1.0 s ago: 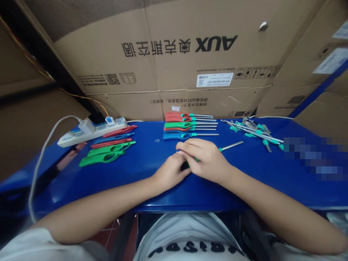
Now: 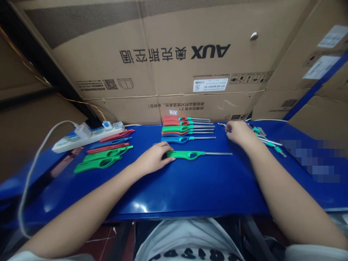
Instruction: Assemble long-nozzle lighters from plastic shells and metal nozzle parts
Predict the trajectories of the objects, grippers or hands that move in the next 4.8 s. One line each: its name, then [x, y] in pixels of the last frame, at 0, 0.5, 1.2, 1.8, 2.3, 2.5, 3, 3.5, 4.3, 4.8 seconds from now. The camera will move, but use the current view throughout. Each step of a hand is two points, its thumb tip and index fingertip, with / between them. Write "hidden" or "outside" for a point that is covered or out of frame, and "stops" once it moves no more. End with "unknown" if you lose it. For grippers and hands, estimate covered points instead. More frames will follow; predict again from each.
blue long-nozzle lighter: [181, 138] [181, 138] [181, 138] [181, 140] [179, 147] [179, 147] [181, 145] [180, 143] [179, 140] [180, 139]
left hand: [174, 158]/[175, 153] [172, 153]/[173, 147] [170, 145]/[168, 140] [169, 146]/[169, 138] [172, 154]/[171, 147] [172, 155]/[172, 148] [174, 151]/[173, 144] [168, 149]/[167, 141] [164, 144]/[162, 140] [163, 143]/[163, 140]
right hand: [229, 133]/[224, 132] [219, 136]/[218, 138] [196, 141]/[194, 138] [196, 140]/[196, 139] [196, 145]/[195, 145] [195, 146]/[195, 147] [194, 145]/[193, 145] [199, 143]/[199, 143] [204, 139]/[204, 138] [205, 137]/[205, 137]

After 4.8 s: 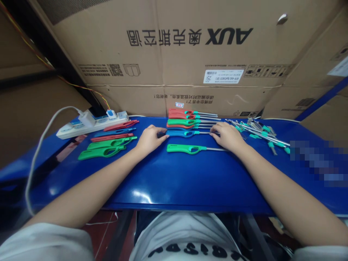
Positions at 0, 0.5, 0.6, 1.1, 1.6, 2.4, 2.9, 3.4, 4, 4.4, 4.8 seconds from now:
green long-nozzle lighter: [188, 149] [188, 149] [188, 148] [184, 133] stops
red plastic shell half: [121, 125] [121, 125] [121, 125] [121, 125] [121, 125] [121, 125] [121, 125] [121, 125] [125, 124] [127, 114] [194, 147]
red plastic shell half: [121, 125] [121, 125] [121, 125] [121, 125] [121, 125] [121, 125] [121, 125] [121, 125] [125, 124] [127, 113] [193, 146]
left hand: [168, 136]/[167, 133] [175, 153]/[170, 147] [172, 152]/[170, 146] [166, 136]/[165, 130] [166, 134]/[166, 129] [169, 137]/[168, 128] [167, 136]/[168, 127] [169, 134]/[167, 129] [135, 123]/[128, 123] [132, 117]/[128, 120] [189, 155]/[189, 152]
right hand: [211, 133]/[211, 133] [215, 151]/[217, 150] [219, 151]/[221, 152] [215, 133]/[214, 135] [212, 132]/[211, 132] [212, 134]/[211, 131] [212, 133]/[210, 131] [211, 131]/[209, 126] [208, 131]/[204, 126] [207, 132]/[203, 127] [197, 155]/[197, 148]

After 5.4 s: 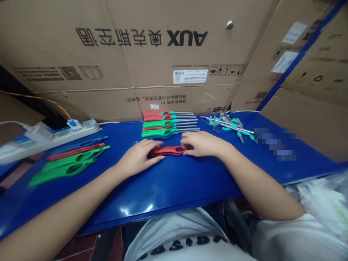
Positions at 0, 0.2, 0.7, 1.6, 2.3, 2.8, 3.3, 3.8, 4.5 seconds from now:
red plastic shell half: [169, 151] [170, 150] [171, 150] [171, 149] [174, 161] [175, 160] [173, 159] [173, 159] [167, 161]
metal nozzle with wires: hidden hidden hidden hidden hidden hidden hidden [227, 121] [219, 111]
left hand: [165, 157]/[164, 145] [163, 154]/[163, 146] [161, 152]/[162, 146] [164, 156]/[163, 141] [162, 153]/[164, 144] [168, 169]/[167, 160] [164, 166]/[168, 156] [162, 165]/[164, 157] [156, 165]/[157, 160]
right hand: [185, 152]/[187, 150] [187, 153]/[189, 150] [187, 155]/[191, 151] [188, 147]/[186, 148] [184, 154]/[187, 155] [211, 121]/[212, 123] unknown

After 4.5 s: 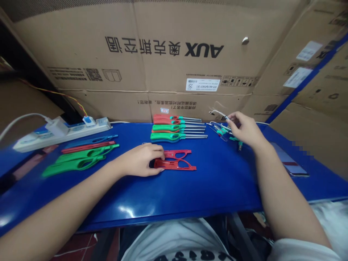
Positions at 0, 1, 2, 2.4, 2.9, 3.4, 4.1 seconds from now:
metal nozzle with wires: [229, 120] [186, 159] [184, 159] [190, 141] [196, 162] [197, 165] [195, 168]
left hand: [163, 169]/[164, 163] [175, 163]/[177, 159] [176, 162]/[175, 160] [173, 158]/[172, 142] [170, 152]/[172, 150] [170, 162]/[173, 161] [170, 163]/[172, 163]
right hand: [227, 122]/[226, 121] [184, 164]/[180, 163] [188, 161]/[173, 161] [194, 145]/[184, 141] [191, 166]/[187, 165] [195, 167]/[195, 168] [195, 170]/[198, 170]

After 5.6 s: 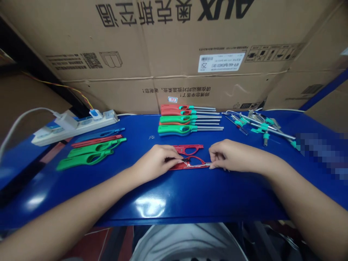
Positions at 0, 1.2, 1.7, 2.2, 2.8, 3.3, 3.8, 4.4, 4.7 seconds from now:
metal nozzle with wires: [210, 165] [209, 165] [223, 161] [240, 155] [234, 149] [230, 149] [229, 149] [229, 152] [228, 151]
left hand: [182, 161]/[185, 162] [181, 170]/[182, 163] [180, 172]/[188, 163] [182, 172]/[190, 161] [182, 171]/[187, 163] [180, 174]/[191, 168] [184, 174]/[190, 170] stops
right hand: [210, 167]/[217, 166] [209, 167]/[217, 166] [196, 159]/[195, 161] [195, 161]/[196, 165] [202, 165]/[199, 164] [202, 167]/[199, 167] [201, 168]/[198, 167] [200, 169]/[195, 171] [199, 169]/[195, 170]

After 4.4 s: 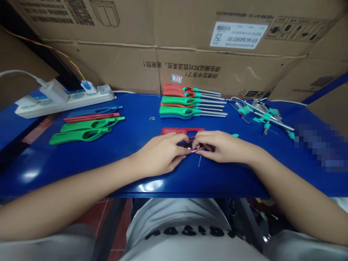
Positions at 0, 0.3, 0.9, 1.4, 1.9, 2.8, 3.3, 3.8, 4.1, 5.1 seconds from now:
red plastic shell half: [191, 150] [191, 150] [189, 150] [191, 148] [193, 144] [193, 145] [193, 144] [190, 146] [190, 146] [184, 149]
metal nozzle with wires: [234, 136] [234, 135] [234, 135] [233, 140] [231, 146] [231, 146] [231, 146] [231, 146] [231, 146] hidden
small teal plastic trigger: hidden hidden hidden hidden hidden [239, 110] [231, 124] [228, 128] [221, 132] [195, 146]
left hand: [185, 155]/[191, 154] [185, 155]/[190, 154] [186, 155]/[190, 156] [187, 155]/[190, 154] [186, 151]/[191, 148] [185, 150]/[190, 145] [183, 149]/[194, 141] [182, 149]/[189, 137] [180, 150]/[191, 138] [184, 154]/[191, 146]
right hand: [201, 152]/[196, 153] [200, 151]/[195, 153] [200, 152]/[193, 153] [203, 150]/[201, 151] [241, 109]/[239, 108] [246, 112]/[244, 114] [237, 124]/[233, 122] [224, 124]/[231, 130] [225, 130]/[234, 130] [203, 147]/[202, 150]

